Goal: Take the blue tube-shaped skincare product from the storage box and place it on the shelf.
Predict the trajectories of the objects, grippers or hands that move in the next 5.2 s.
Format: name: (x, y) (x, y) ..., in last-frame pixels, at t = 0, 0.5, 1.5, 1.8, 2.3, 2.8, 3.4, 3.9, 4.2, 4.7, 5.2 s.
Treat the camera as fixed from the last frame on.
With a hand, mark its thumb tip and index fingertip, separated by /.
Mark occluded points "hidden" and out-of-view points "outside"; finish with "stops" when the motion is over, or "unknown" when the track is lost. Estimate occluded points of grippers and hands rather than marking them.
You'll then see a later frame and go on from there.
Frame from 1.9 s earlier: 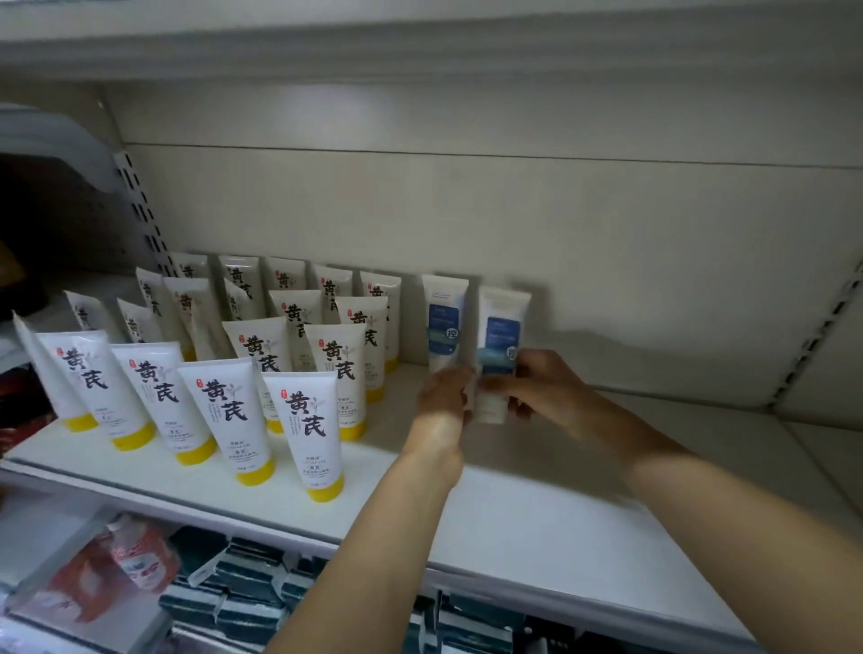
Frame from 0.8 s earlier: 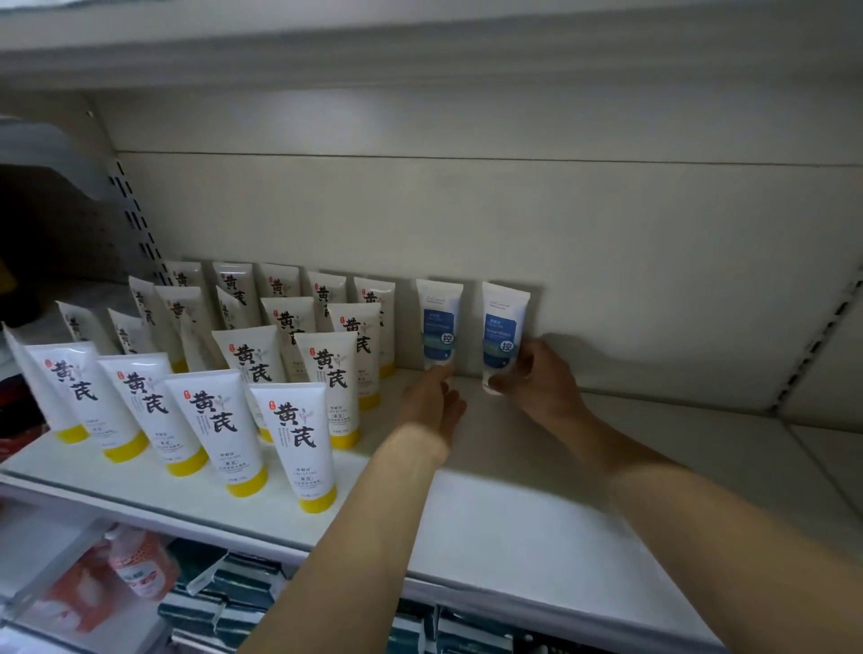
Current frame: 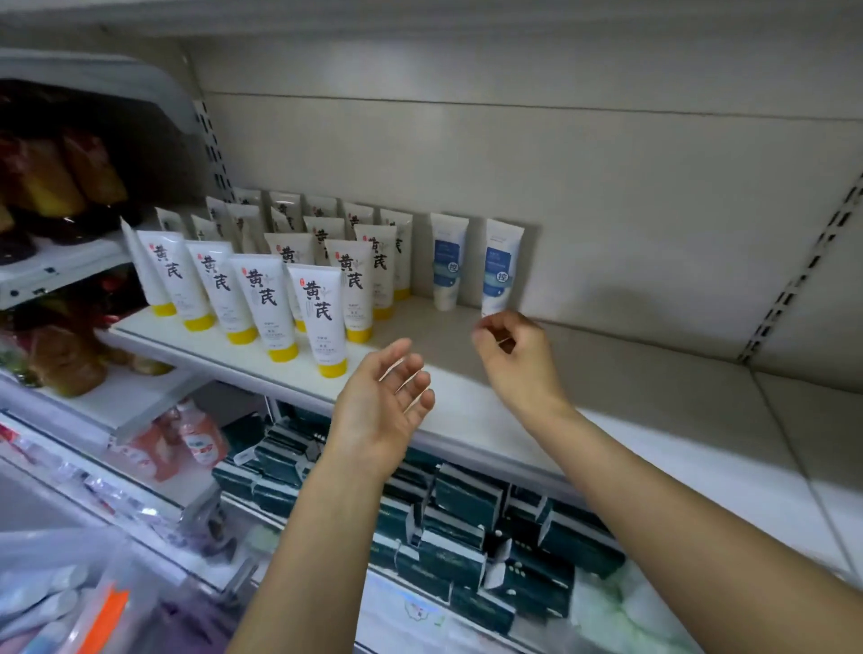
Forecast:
white tube with blue label: hidden hidden outside outside outside outside outside outside outside (257, 468) (497, 387)
white tube with blue label: hidden hidden hidden hidden outside outside outside outside outside (229, 428) (405, 382)
left hand: (401, 351)/(415, 343) (223, 444)/(235, 434) outside outside outside outside outside outside (22, 517)/(43, 509) (278, 455)/(288, 445) (447, 401)/(439, 402)
right hand: (479, 331)/(473, 332) (279, 409)/(271, 408) outside outside (2, 612)/(2, 591) outside/(10, 609) outside outside (85, 512)/(64, 547) (309, 469)/(316, 487) (494, 380)/(483, 399)

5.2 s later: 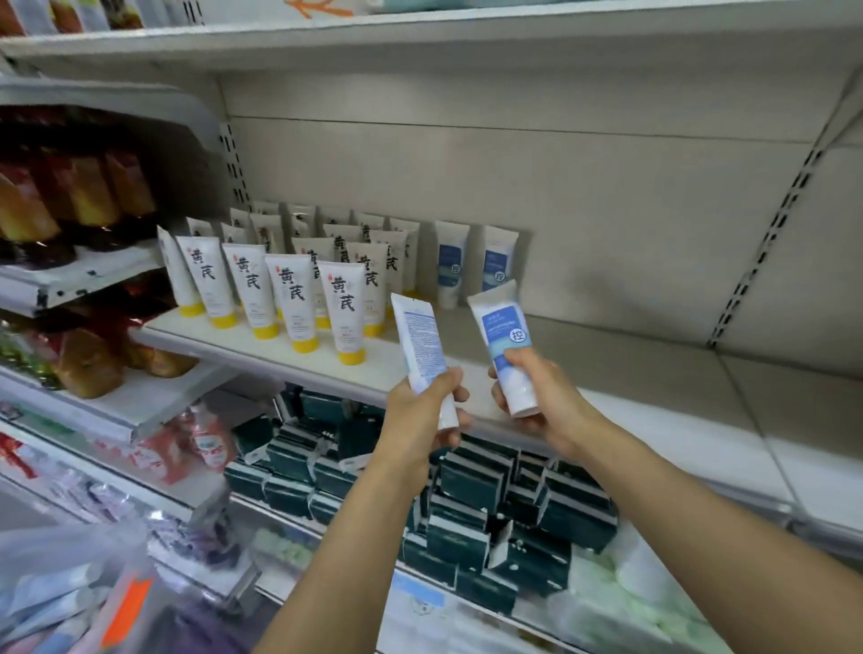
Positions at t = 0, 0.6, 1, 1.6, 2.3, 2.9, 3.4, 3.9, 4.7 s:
white tube with blue label: (507, 345) (543, 284) (530, 274) (533, 267) stops
white tube with blue label: (425, 356) (440, 289) (442, 283) (439, 281) (435, 283) (459, 269) (532, 286) (580, 283) (580, 283)
left hand: (461, 370)/(454, 372) (462, 306)/(461, 318) (464, 298)/(459, 305) (462, 296)/(460, 301) (458, 299)/(453, 303) (493, 326)/(473, 302) (534, 340)/(523, 301) (547, 323)/(540, 309) (524, 318)/(527, 314)
right hand: (499, 354)/(490, 371) (515, 304)/(525, 299) (512, 314)/(519, 289) (532, 311)/(551, 304) (481, 329)/(485, 318) (457, 298)/(459, 307) (512, 313)/(511, 301) (563, 315)/(574, 296) (581, 328)/(594, 329)

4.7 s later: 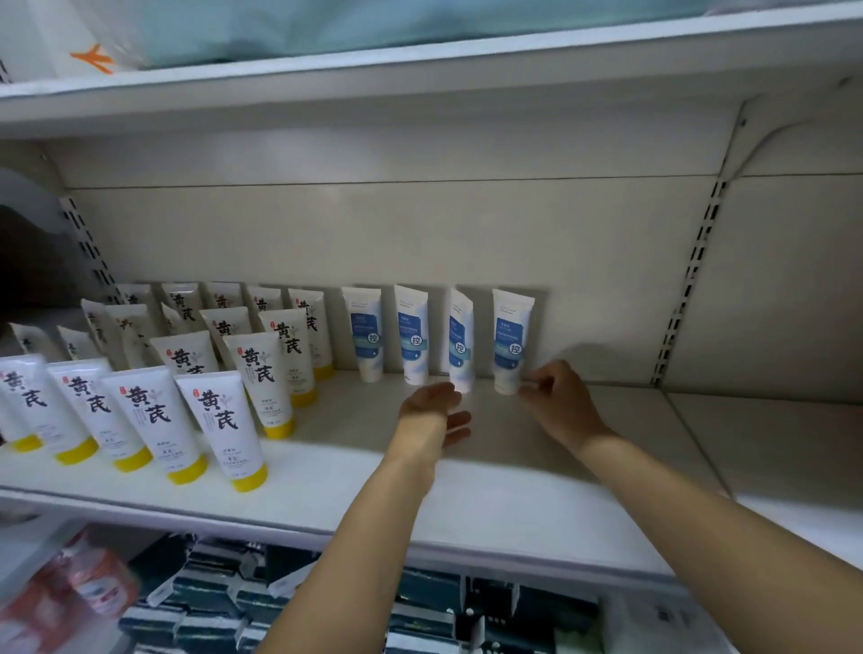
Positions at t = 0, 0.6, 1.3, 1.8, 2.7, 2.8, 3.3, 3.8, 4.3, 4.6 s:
left hand: (454, 397)/(457, 388) (412, 478)/(417, 465) outside outside outside outside outside outside outside outside
right hand: (521, 390)/(534, 388) (480, 440)/(477, 450) outside outside outside outside outside outside outside outside

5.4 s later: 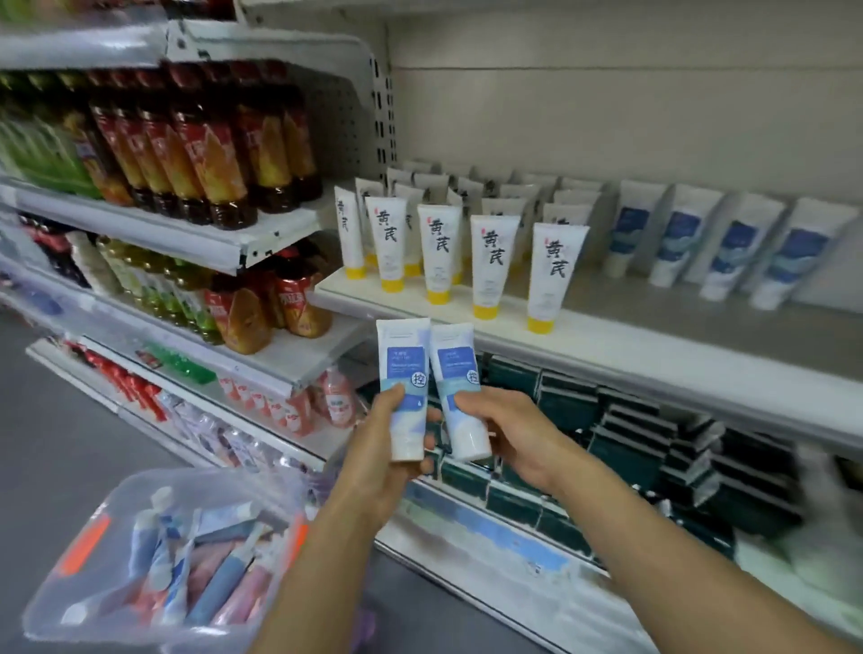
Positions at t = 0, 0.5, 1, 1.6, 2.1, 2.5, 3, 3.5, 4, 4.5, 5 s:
white tube with blue label: (460, 388) (701, 333) (737, 277) (630, 242) (626, 237) (634, 239) stops
white tube with blue label: (406, 386) (648, 330) (664, 324) (635, 303) (635, 299) (641, 299) (686, 279) (713, 247) (689, 249) stops
left hand: (409, 387)/(432, 400) (651, 329)/(661, 341) (656, 313)/(666, 324) (638, 295)/(644, 313) (638, 290)/(640, 308) (644, 292)/(641, 307) (661, 265)/(684, 302) (673, 272)/(673, 276) (654, 273)/(649, 278) (663, 257)/(661, 279) (669, 274)/(672, 280)
right hand: (450, 402)/(444, 403) (691, 353)/(661, 346) (708, 299)/(713, 285) (614, 263)/(616, 247) (612, 259)/(612, 239) (632, 266)/(625, 256) (685, 256)/(657, 287) (687, 257)/(689, 252) (660, 270)/(668, 252) (660, 289)/(670, 268) (701, 297)/(706, 288)

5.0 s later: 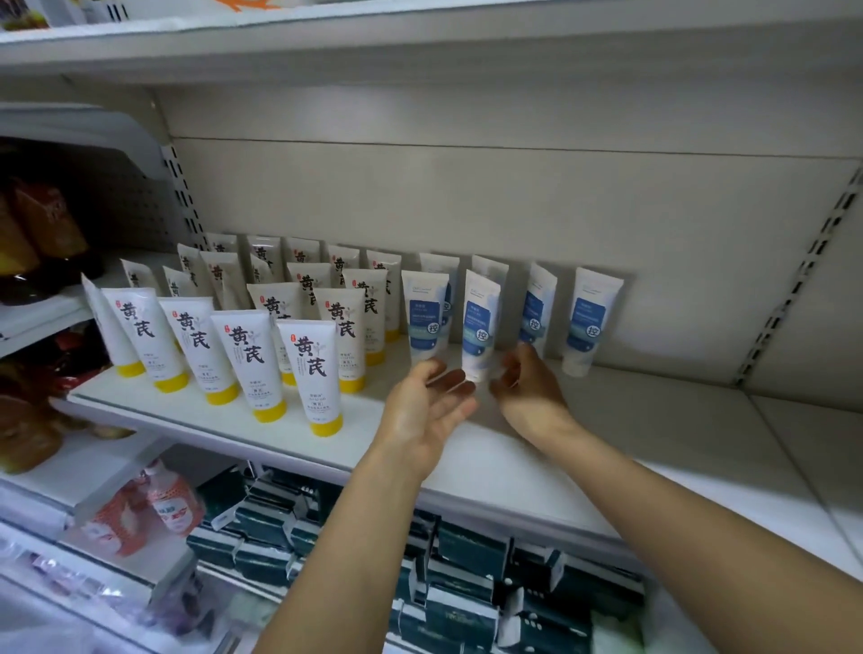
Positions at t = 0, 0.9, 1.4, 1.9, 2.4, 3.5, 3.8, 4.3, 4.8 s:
white tube with blue label: hidden outside outside outside outside outside outside outside (142, 545)
white tube with blue label: hidden hidden hidden outside outside outside outside outside (65, 547)
left hand: (441, 363)/(453, 365) (118, 556)/(141, 538) outside outside outside outside outside outside (141, 534)/(136, 529)
right hand: (494, 377)/(500, 366) (171, 508)/(152, 506) outside outside outside outside outside outside (147, 571)/(139, 572)

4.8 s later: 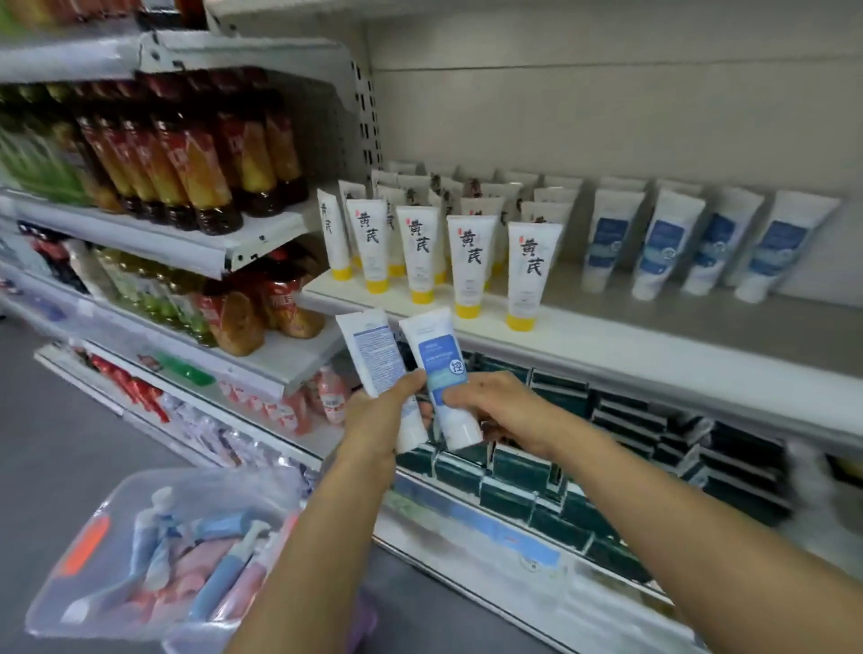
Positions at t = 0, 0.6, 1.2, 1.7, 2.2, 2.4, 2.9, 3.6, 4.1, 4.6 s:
white tube with blue label: (444, 375) (685, 288) (769, 259) (740, 251) (741, 248) (754, 242) stops
white tube with blue label: (382, 373) (582, 332) (673, 310) (660, 284) (672, 291) (681, 294) (731, 287) (796, 271) stops
left hand: (425, 374)/(416, 372) (616, 332)/(604, 333) (700, 311)/(691, 313) (681, 285)/(677, 289) (667, 255)/(683, 283) (657, 272)/(690, 288) (719, 298)/(713, 276) (732, 294)/(724, 279) (729, 291)/(720, 281) (732, 291)/(730, 287)
right hand: (440, 396)/(431, 397) (663, 312)/(653, 326) (730, 286)/(733, 277) (704, 280)/(711, 271) (702, 288)/(731, 275) (740, 282)/(776, 279) (720, 318)/(721, 301) (767, 296)/(778, 276) (773, 301)/(775, 268) (806, 317)/(803, 312)

